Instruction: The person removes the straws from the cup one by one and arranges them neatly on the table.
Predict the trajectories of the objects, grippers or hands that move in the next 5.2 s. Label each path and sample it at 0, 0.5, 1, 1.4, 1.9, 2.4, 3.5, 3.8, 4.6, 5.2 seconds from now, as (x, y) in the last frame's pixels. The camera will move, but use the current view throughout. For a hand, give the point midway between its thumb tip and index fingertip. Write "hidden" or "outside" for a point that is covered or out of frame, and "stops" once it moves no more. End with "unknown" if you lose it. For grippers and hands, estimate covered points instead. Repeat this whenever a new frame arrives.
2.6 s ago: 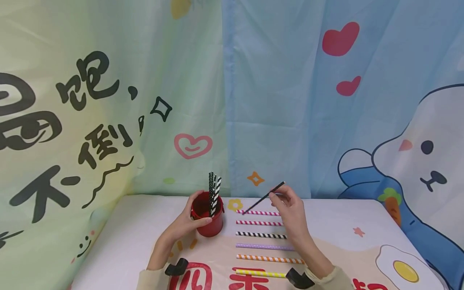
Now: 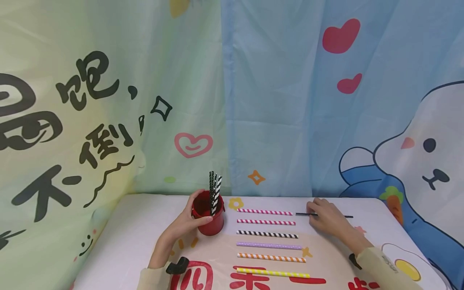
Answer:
right hand: (312, 213) (312, 213) (312, 213) (311, 212) (301, 211) (285, 211) (248, 205) (239, 200) (225, 191) (222, 191)

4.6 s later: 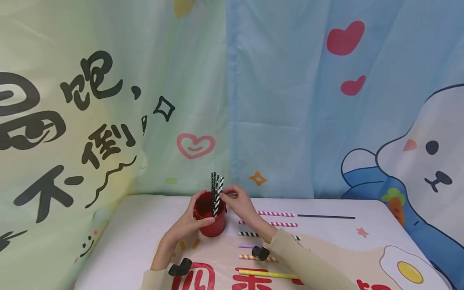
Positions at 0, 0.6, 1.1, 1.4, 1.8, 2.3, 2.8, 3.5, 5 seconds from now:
black-and-white striped straw: (218, 197) (217, 197) (214, 197) (214, 197) (214, 197) (220, 195) (221, 193) (233, 185) (293, 216)
right hand: (227, 192) (224, 192) (222, 191) (220, 190) (221, 189) (226, 186) (227, 183) (244, 176) (282, 216)

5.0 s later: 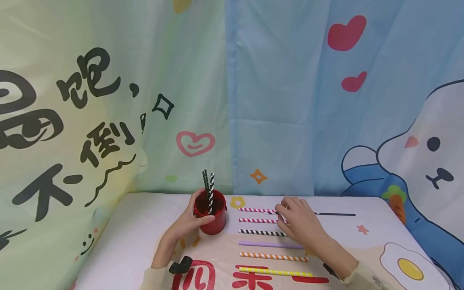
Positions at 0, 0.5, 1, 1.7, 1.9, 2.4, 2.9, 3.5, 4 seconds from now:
black-and-white striped straw: (294, 213) (314, 218) (328, 224) stops
right hand: (282, 213) (298, 216) (313, 220) (316, 222) (316, 222) (315, 220) (304, 215) (278, 209) (254, 201)

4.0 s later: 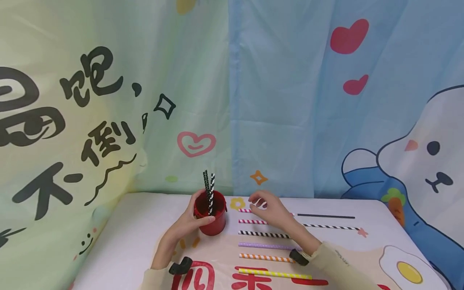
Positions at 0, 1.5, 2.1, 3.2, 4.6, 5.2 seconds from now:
black-and-white striped straw: (212, 195) (212, 195) (216, 193) (228, 187) (281, 197) (315, 220)
right hand: (254, 203) (219, 187) (222, 185) (239, 175) (290, 188) (310, 213)

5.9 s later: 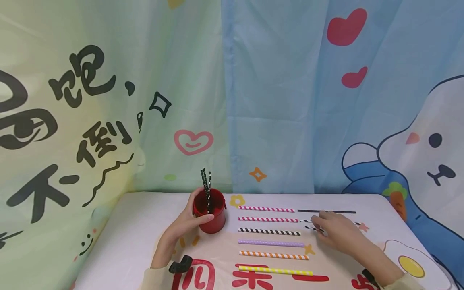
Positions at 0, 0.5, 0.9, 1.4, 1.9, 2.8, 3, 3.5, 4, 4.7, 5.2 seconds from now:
right hand: (317, 229) (319, 233) (320, 233) (320, 233) (311, 222) (284, 214) (274, 211) (250, 200) (230, 190) (217, 184) (215, 185)

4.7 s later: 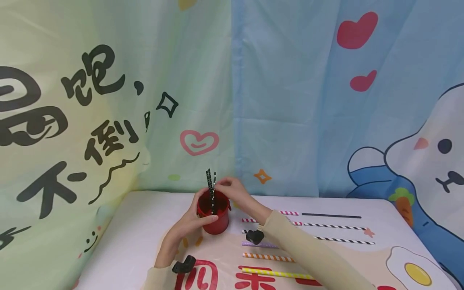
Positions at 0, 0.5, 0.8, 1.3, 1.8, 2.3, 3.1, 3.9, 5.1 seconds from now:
black straw with white spots: (213, 193) (213, 193) (213, 193) (216, 193) (222, 188) (227, 186) (242, 179) (277, 201) (344, 235)
right hand: (221, 185) (219, 186) (219, 186) (222, 185) (231, 177) (238, 173) (255, 167) (286, 190) (337, 232)

